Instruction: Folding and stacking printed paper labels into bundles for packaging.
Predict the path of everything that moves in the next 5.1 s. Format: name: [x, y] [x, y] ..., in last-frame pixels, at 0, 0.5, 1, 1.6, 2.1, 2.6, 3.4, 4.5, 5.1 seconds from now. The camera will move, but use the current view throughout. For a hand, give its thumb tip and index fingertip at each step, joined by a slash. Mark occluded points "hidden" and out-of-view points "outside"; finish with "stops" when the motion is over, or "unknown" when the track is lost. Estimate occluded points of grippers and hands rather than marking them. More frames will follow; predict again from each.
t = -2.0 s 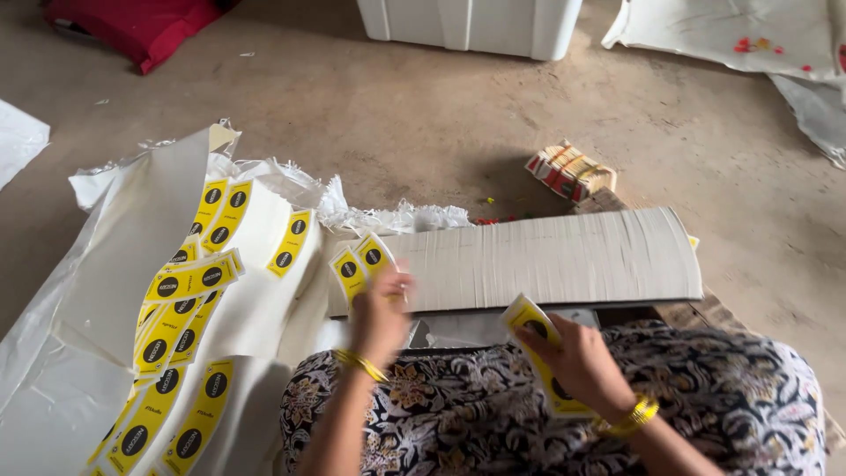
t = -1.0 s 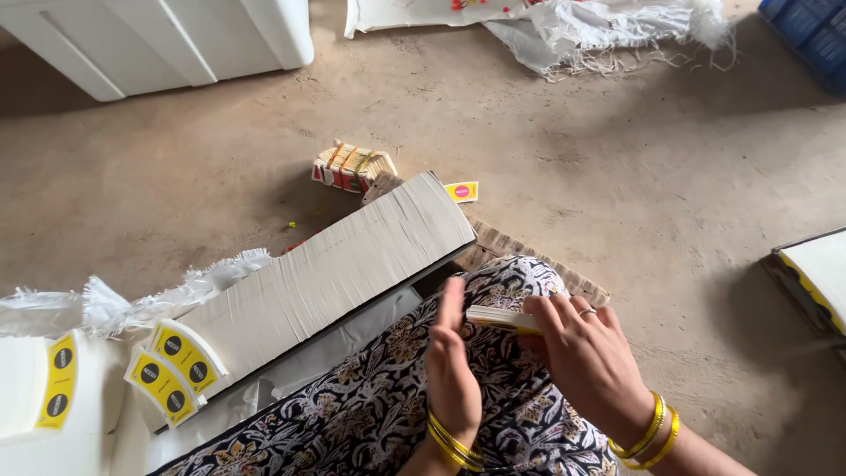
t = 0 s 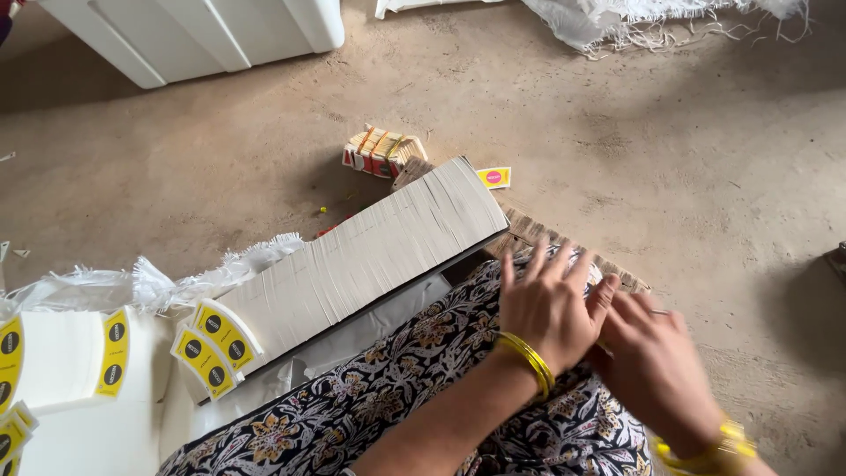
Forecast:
small stack of yellow labels: [574, 322] [596, 330] [554, 324] [556, 326] [579, 326] [582, 325] [578, 323] hidden [536, 317]
left hand: [612, 273]/[589, 243] [562, 272]/[552, 257] [474, 244]/[489, 214] [492, 265]/[529, 235] [323, 314]/[315, 288] [333, 343]/[335, 303] [345, 355]/[310, 289] [605, 337]/[571, 272] [465, 294]/[517, 251]
right hand: [593, 344]/[592, 325] [726, 323]/[651, 279] [570, 340]/[578, 305] [569, 342]/[579, 308] [590, 345]/[593, 301] [586, 341]/[592, 305] [586, 342]/[590, 302] [575, 331]/[580, 298] [560, 344]/[564, 302]

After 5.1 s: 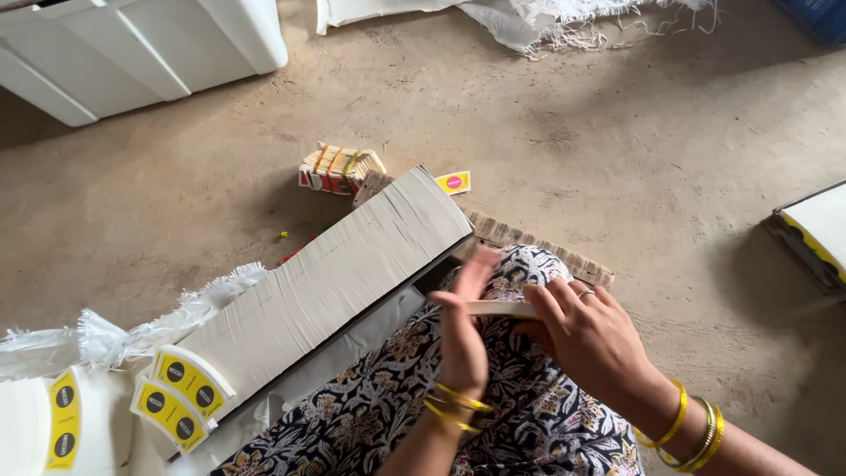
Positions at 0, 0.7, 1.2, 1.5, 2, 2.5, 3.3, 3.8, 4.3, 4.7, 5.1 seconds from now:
small stack of yellow labels: [505, 309] [503, 300] [500, 179] [452, 182] [446, 198] [449, 198] [446, 202] [444, 203] [445, 199] [446, 192] [451, 203]
left hand: [431, 296]/[480, 246] [480, 302]/[491, 288] [436, 178]/[407, 137] [445, 191]/[383, 144] [441, 173]/[367, 146] [439, 184]/[367, 146] [432, 191]/[358, 151] [428, 191]/[352, 154] [417, 188]/[358, 156] [464, 215]/[421, 172] [416, 176]/[405, 164]
right hand: [531, 333]/[530, 291] [530, 318]/[521, 293] [501, 164]/[498, 158] [457, 167]/[457, 162] [443, 182]/[452, 180] [442, 185]/[451, 182] [441, 190]/[450, 190] [442, 193]/[451, 198] [459, 205]/[464, 204] [446, 158]/[452, 163] [427, 169]/[431, 167]

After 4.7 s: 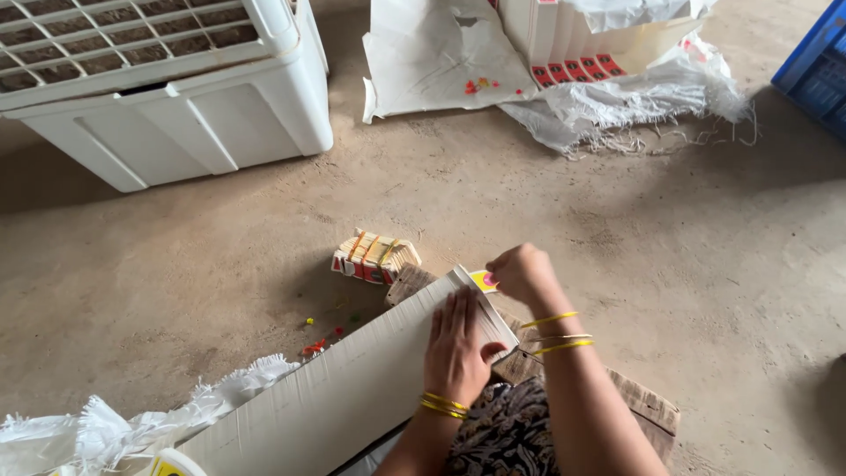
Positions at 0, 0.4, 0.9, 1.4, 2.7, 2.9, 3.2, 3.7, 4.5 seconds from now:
rubber-banded bundle of red and white labels: [374, 258] [374, 258] [374, 258] [382, 269] [439, 307] [463, 271] [462, 266] [491, 303] [361, 247]
left hand: [508, 338]/[465, 287] [456, 286]/[445, 271] [459, 281]/[452, 289] [354, 281]/[365, 238] [449, 346]/[425, 284] [467, 296]/[449, 248] [461, 280]/[460, 253] [499, 332]/[492, 306] [366, 254]/[358, 226]
right hand: [487, 269]/[491, 274] [468, 281]/[472, 278] [465, 287]/[480, 282] [514, 221]/[510, 219] [536, 209]/[532, 210] [536, 209]/[531, 208] [540, 205]/[534, 206] [540, 205]/[534, 205] [514, 222]/[509, 220]

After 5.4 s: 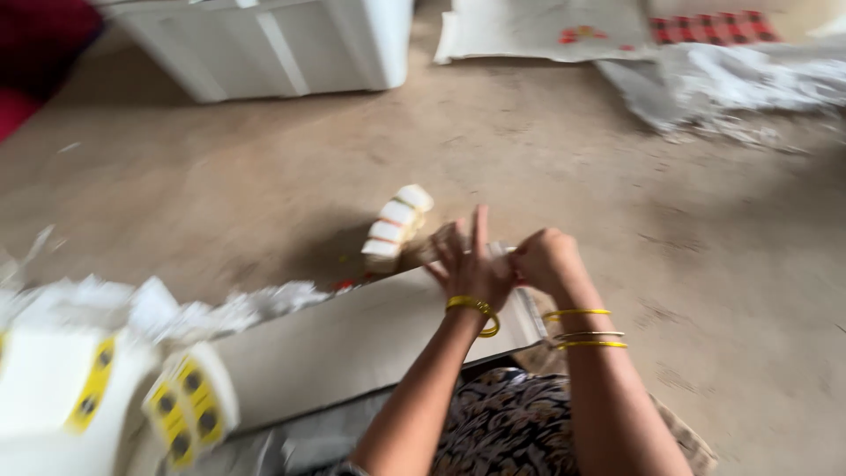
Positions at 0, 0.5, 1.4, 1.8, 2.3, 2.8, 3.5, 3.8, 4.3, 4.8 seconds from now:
fanned double bunch of yellow labels: [189, 405] [179, 412] [90, 434] outside outside outside outside outside outside outside
left hand: [511, 267]/[465, 210] [174, 415]/[158, 429] [200, 385]/[179, 388] outside outside outside outside outside outside outside
right hand: [514, 264]/[523, 264] [492, 230]/[500, 222] [221, 382]/[239, 363] outside outside outside outside outside outside outside

